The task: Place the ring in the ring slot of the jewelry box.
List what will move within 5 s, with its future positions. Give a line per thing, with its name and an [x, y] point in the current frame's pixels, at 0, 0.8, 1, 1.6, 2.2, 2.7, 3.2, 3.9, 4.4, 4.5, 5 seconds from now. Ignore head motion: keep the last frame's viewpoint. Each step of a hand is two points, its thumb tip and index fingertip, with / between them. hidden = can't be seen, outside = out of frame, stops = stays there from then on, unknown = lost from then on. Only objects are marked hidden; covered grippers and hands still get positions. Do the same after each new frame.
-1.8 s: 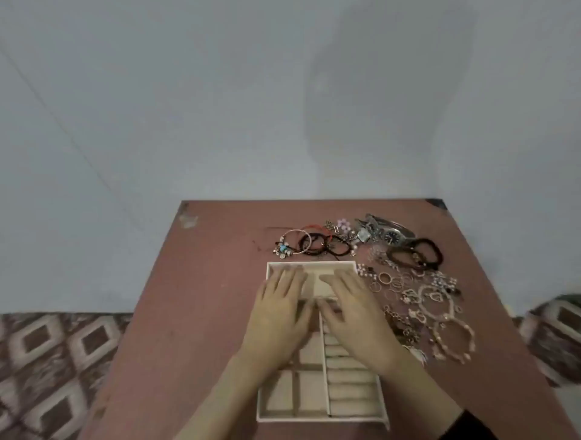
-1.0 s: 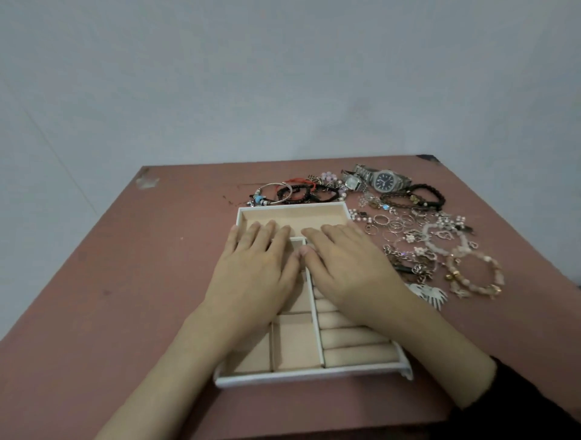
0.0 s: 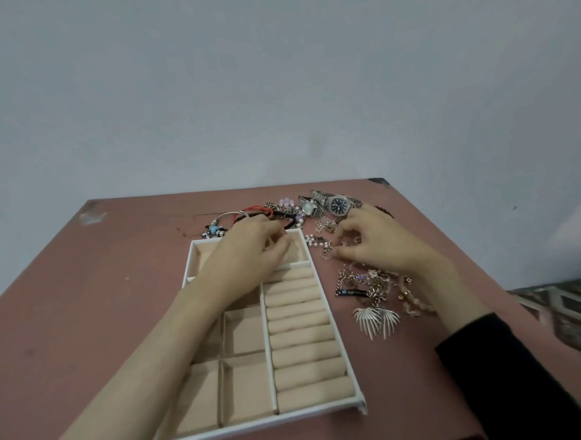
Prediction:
wide gold ring: [328, 252] [378, 205] [380, 203] [381, 196] [283, 254] [270, 280] [275, 278] stops
ornate silver ring: hidden hidden hidden [363, 227] [261, 228] [255, 218] [251, 223] [300, 265] [301, 271] stops
left hand: [288, 231]/[286, 240] [355, 232]/[364, 228] [365, 228]/[376, 225] [360, 219]/[361, 225] [255, 223]/[257, 227] [247, 215]/[258, 216] [250, 216]/[255, 215] [303, 263]/[307, 256] [307, 274]/[306, 265] [305, 275]/[305, 268] [304, 271]/[303, 271]
right hand: [326, 251]/[332, 249] [384, 197]/[377, 199] [385, 195]/[380, 197] [389, 188]/[383, 192] [283, 246]/[279, 250] [265, 276]/[267, 279] [277, 264]/[262, 260] [314, 223]/[299, 218] [315, 222]/[299, 217] [315, 221]/[299, 218] [331, 226]/[324, 225]

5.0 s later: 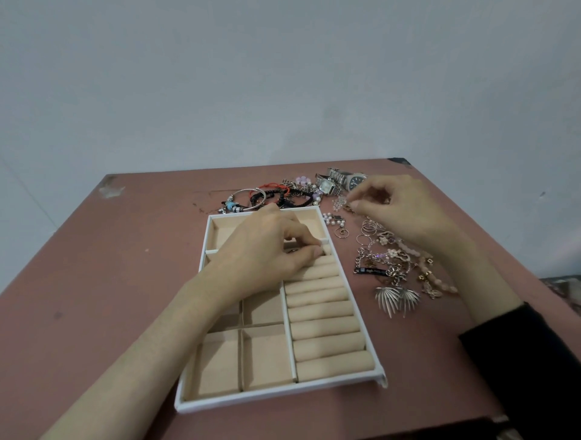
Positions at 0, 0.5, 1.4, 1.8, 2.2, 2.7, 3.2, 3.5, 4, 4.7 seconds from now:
small thin ring: hidden hidden hidden hidden hidden hidden [351, 216] [321, 214] [297, 233] [301, 249]
thin metal ring: hidden hidden hidden hidden hidden [360, 244] [360, 244] [360, 244] [360, 233] [332, 222]
left hand: [323, 247]/[322, 247] [319, 232]/[323, 228] [319, 232]/[323, 229] [318, 232]/[323, 229] [340, 220]/[345, 217] [353, 243]/[358, 231] [345, 233]/[352, 225] [326, 221]/[326, 214] [300, 232]/[299, 227] [304, 248]/[305, 242]
right hand: [351, 203]/[344, 202] [374, 228]/[377, 229] [369, 225]/[370, 229] [374, 204]/[369, 211] [371, 218]/[376, 222] [367, 221]/[375, 226] [361, 235]/[374, 232] [355, 237]/[370, 239] [350, 231]/[368, 235] [327, 221]/[330, 220]

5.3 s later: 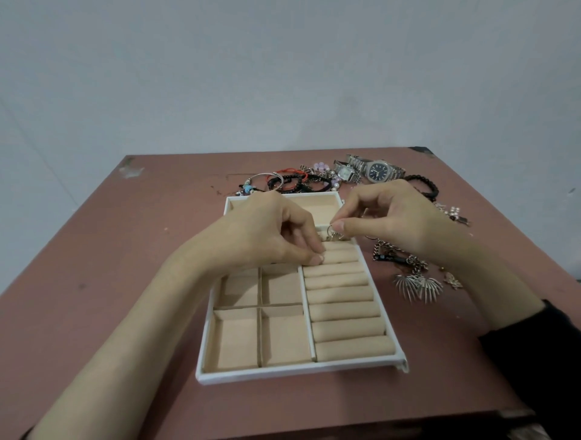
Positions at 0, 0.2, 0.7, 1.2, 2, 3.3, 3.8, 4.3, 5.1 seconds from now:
thin metal ring: [335, 231] [334, 233] [332, 240] [331, 250] [329, 260] stops
thin silver ring: [372, 233] [372, 233] [372, 233] [372, 233] [372, 233] [372, 233] [373, 232] [370, 231] [388, 190]
left hand: [328, 263]/[326, 255] [328, 258]/[331, 252] [323, 260]/[327, 255] [318, 260]/[326, 258] [308, 209]/[316, 210] [308, 206]/[317, 209] [322, 207]/[330, 210] [327, 208]/[335, 209] [363, 214]/[350, 216]
right hand: [331, 229]/[336, 229] [330, 231]/[335, 231] [327, 237]/[333, 239] [325, 249]/[331, 250] [327, 258]/[326, 255] [347, 207]/[350, 209] [363, 232]/[381, 229] [361, 237]/[374, 231] [387, 188]/[398, 189]

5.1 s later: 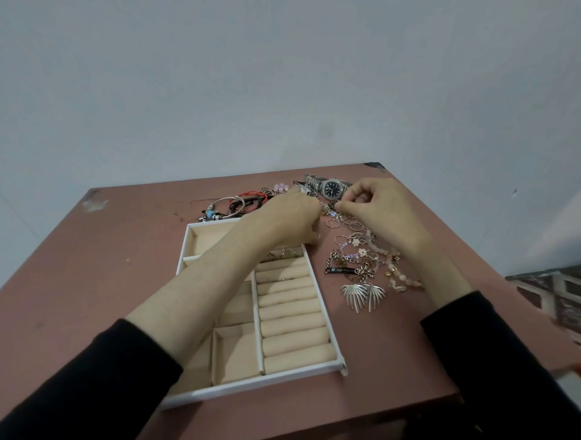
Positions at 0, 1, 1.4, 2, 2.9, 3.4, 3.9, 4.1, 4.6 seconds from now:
thin silver ring: [334, 208] [329, 195] [322, 198] [297, 271] [296, 276] stops
thin silver band ring: [319, 229] [312, 203] [294, 204] [281, 245] [276, 252] [278, 280] [276, 289] stops
left hand: [318, 230]/[306, 233] [310, 196]/[316, 208] [292, 210]/[296, 202] [275, 245]/[281, 238] [271, 248]/[278, 244] [278, 279]/[282, 272] [273, 295]/[281, 286] [280, 290]/[283, 283] [279, 288]/[285, 223]
right hand: [334, 205]/[342, 207] [332, 189]/[339, 188] [320, 198]/[327, 197] [297, 281]/[304, 273] [294, 279]/[298, 266] [289, 234]/[298, 240] stops

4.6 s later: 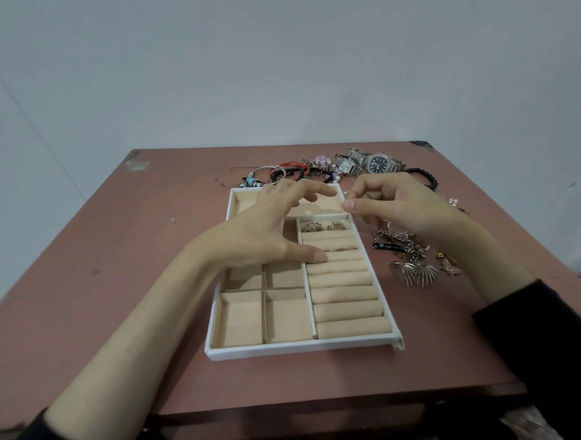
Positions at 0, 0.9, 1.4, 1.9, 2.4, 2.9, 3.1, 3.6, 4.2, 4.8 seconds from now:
slim silver ring: hidden hidden [388, 207] [384, 195] [355, 189] [348, 190] [346, 184] [345, 187] [345, 191] [345, 193]
thin dark silver ring: hidden hidden hidden hidden [383, 202] [384, 172] [385, 175] [370, 256] [365, 243] [361, 224]
left hand: [330, 257]/[340, 191] [380, 203]/[389, 194] [393, 220]/[398, 214] [386, 209]/[392, 204] [361, 195]/[362, 189] [356, 192]/[356, 188] [355, 185]/[351, 181] [353, 189]/[350, 185] [352, 194]/[351, 188] [353, 194]/[351, 189]
right hand: [339, 205]/[348, 211] [407, 185]/[408, 188] [412, 175]/[418, 182] [400, 187]/[399, 187] [377, 196]/[379, 196] [383, 167]/[379, 176] [386, 167]/[384, 171] [376, 221]/[376, 213] [360, 248]/[354, 236] [352, 229]/[358, 224]

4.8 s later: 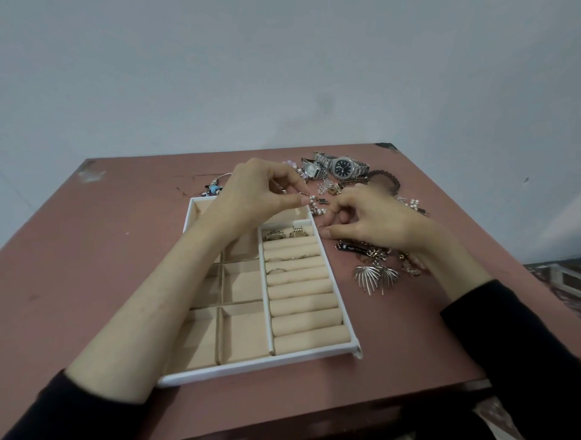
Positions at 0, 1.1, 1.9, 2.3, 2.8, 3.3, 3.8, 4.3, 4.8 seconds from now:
slim silver ring: [306, 199] [299, 262] [297, 266] stops
thin dark silver ring: [324, 230] [314, 224] [314, 245] [311, 253] [312, 262] stops
left hand: [313, 200]/[311, 195] [305, 264]/[302, 257] [301, 266]/[305, 263] [287, 199]/[291, 198] [270, 196]/[279, 196] [280, 210]/[286, 206] [281, 210]/[286, 207] [279, 210]/[285, 206] [288, 210]/[295, 206]
right hand: [316, 235]/[322, 229] [306, 222]/[314, 219] [315, 238]/[322, 238] [311, 249]/[320, 250] [313, 259]/[317, 262] [315, 262]/[318, 266] [318, 248]/[295, 257] [318, 248]/[283, 256] [338, 209]/[318, 204]

